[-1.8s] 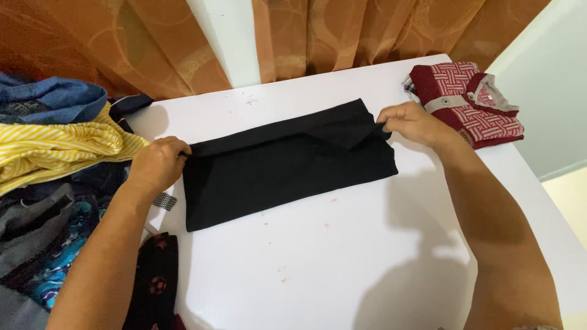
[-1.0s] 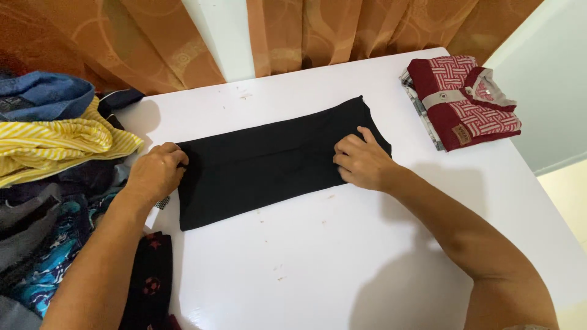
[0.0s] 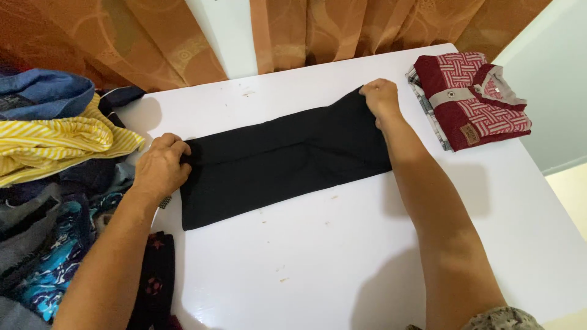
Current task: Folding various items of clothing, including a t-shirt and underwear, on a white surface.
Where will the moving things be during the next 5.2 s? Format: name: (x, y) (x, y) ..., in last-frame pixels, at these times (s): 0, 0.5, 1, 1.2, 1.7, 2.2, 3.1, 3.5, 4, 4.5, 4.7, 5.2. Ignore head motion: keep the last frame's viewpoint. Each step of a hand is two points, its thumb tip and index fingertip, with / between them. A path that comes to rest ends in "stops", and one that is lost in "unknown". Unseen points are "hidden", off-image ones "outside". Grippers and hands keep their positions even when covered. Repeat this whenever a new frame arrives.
black t-shirt: (283, 162) (278, 160) (277, 149) (276, 148) (276, 150) (274, 150) (276, 146) (280, 149) (279, 154) (276, 152) (278, 152) (281, 151)
left hand: (185, 167)/(187, 154) (175, 161)/(181, 156) (176, 140)/(169, 128) (190, 165)/(187, 156) (189, 182)/(186, 174) (192, 193)/(186, 167) (187, 192)/(195, 185) (190, 207)/(193, 193) (191, 160)/(184, 142) (210, 155)/(191, 132) (209, 153)/(189, 131) (189, 153)/(187, 139)
right hand: (361, 89)/(361, 92) (356, 96)/(358, 87) (355, 93)/(358, 77) (358, 105)/(366, 102) (366, 142)/(375, 144) (376, 145)/(385, 141) (378, 138)/(379, 133) (386, 151)/(386, 146) (357, 92)/(365, 92) (353, 88)/(357, 77) (329, 102)/(335, 83) (322, 134)/(330, 107)

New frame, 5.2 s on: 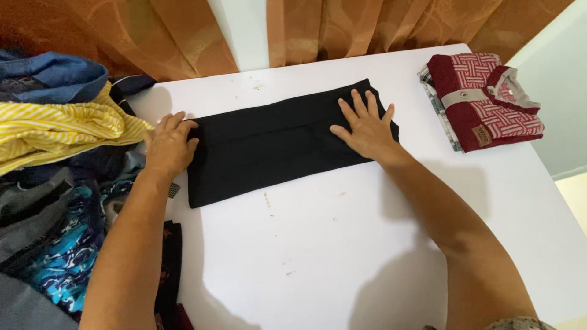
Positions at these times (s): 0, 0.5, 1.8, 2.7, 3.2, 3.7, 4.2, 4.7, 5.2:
black t-shirt: (289, 144) (285, 148) (282, 141) (286, 139) (290, 137) (312, 135) (319, 135) (319, 134) (313, 131)
left hand: (197, 143)/(195, 128) (188, 151)/(190, 149) (183, 122)/(169, 112) (190, 133)/(175, 139) (187, 120)/(190, 119) (272, 96)/(272, 97) (260, 133)/(254, 109) (273, 147)/(259, 113) (278, 164)/(262, 118)
right hand: (331, 129)/(340, 102) (318, 142)/(317, 112) (313, 138)/(328, 106) (242, 176)/(240, 126) (242, 164)/(240, 122) (309, 94)/(281, 102) (287, 127)/(288, 108) (274, 139)/(282, 113) (339, 118)/(368, 95)

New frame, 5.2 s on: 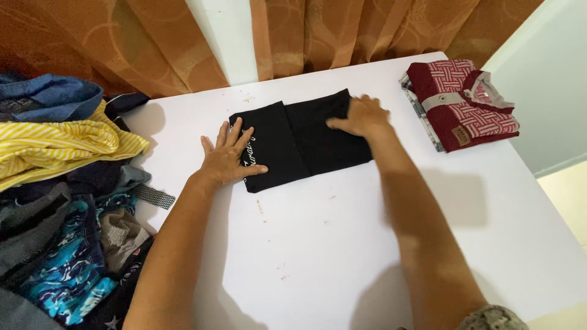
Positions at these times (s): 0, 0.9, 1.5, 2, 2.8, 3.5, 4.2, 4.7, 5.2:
black t-shirt: (303, 140) (283, 142) (267, 147) (268, 142) (267, 151) (275, 135) (274, 135) (266, 135) (283, 125)
left hand: (270, 173)/(253, 130) (260, 158)/(248, 128) (240, 131)/(233, 132) (246, 113)/(235, 114) (231, 128)/(216, 116) (233, 130)/(229, 117) (244, 136)/(230, 131) (228, 128)/(216, 118) (210, 123)/(195, 106)
right hand: (327, 127)/(353, 104) (302, 111)/(298, 79) (264, 159)/(262, 124) (270, 188)/(254, 173) (262, 141)/(261, 114) (312, 111)/(323, 110) (301, 128)/(313, 116) (287, 124)/(286, 116) (304, 118)/(300, 105)

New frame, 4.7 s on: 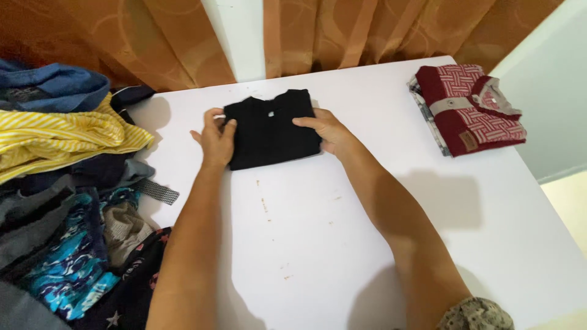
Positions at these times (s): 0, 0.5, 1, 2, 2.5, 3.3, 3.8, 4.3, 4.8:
black t-shirt: (272, 130) (300, 122) (345, 113) (509, 92) (494, 97) (487, 119) stops
black shorts with pink prints: (130, 286) (130, 286) (130, 286) (130, 286) (130, 286) (130, 286) (130, 286) (130, 286) (132, 303)
left hand: (233, 122)/(222, 112) (216, 116)/(202, 98) (235, 134)/(218, 116) (234, 135)/(219, 119) (234, 135)/(219, 117) (227, 136)/(216, 122) (230, 161)/(223, 140) (172, 221)/(179, 206) outside/(127, 292)
right hand: (294, 121)/(292, 112) (311, 116)/(307, 102) (358, 104)/(353, 92) (506, 109)/(509, 97) (495, 119)/(550, 114) (279, 138)/(294, 110) stops

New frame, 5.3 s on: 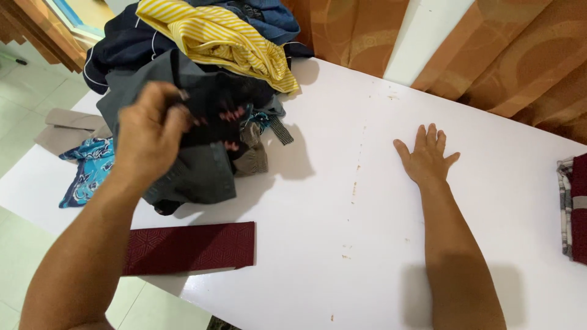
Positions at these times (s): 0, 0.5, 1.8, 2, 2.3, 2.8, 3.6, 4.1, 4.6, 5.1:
black shorts with pink prints: (209, 110) (410, 101) (397, 162) (403, 170) (400, 167) (431, 138) (381, 187) (383, 174) (384, 172) (378, 168)
left hand: (184, 107)/(183, 100) (368, 0)/outside (381, 134)/(397, 110) (402, 148)/(437, 126) (397, 146)/(402, 140) (378, 92)/(378, 84) (361, 123)/(356, 117) (366, 148)/(344, 146) (366, 151)/(360, 148) (365, 150)/(371, 144)
right hand: (396, 143)/(422, 129) (419, 134)/(437, 125) (437, 157)/(443, 158) (436, 148)/(444, 145) (461, 172)/(466, 155) (530, 137)/(536, 130) (458, 161)/(470, 156) (446, 177)/(470, 189) (438, 185)/(464, 167) (435, 181)/(448, 182)

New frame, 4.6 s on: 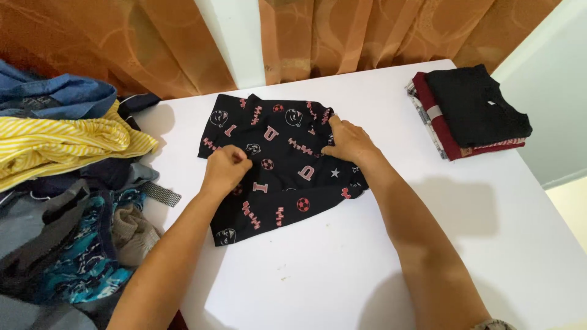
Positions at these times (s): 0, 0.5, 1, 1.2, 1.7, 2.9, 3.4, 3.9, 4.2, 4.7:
black shorts with pink prints: (280, 168) (275, 167) (273, 148) (272, 134) (281, 115) (268, 158) stops
left hand: (249, 162)/(244, 161) (249, 160)/(252, 153) (236, 144)/(232, 125) (228, 125)/(223, 107) (204, 100)/(203, 84) (210, 144)/(207, 131) (209, 145)/(207, 131) (208, 126)/(205, 122) (215, 141)/(209, 131) (213, 141)/(209, 129)
right hand: (324, 154)/(334, 128) (321, 151)/(332, 145) (326, 120)/(333, 90) (331, 117)/(327, 88) (345, 87)/(339, 55) (319, 118)/(318, 109) (321, 130)/(318, 122) (322, 119)/(320, 115) (321, 124)/(323, 115) (323, 130)/(324, 123)

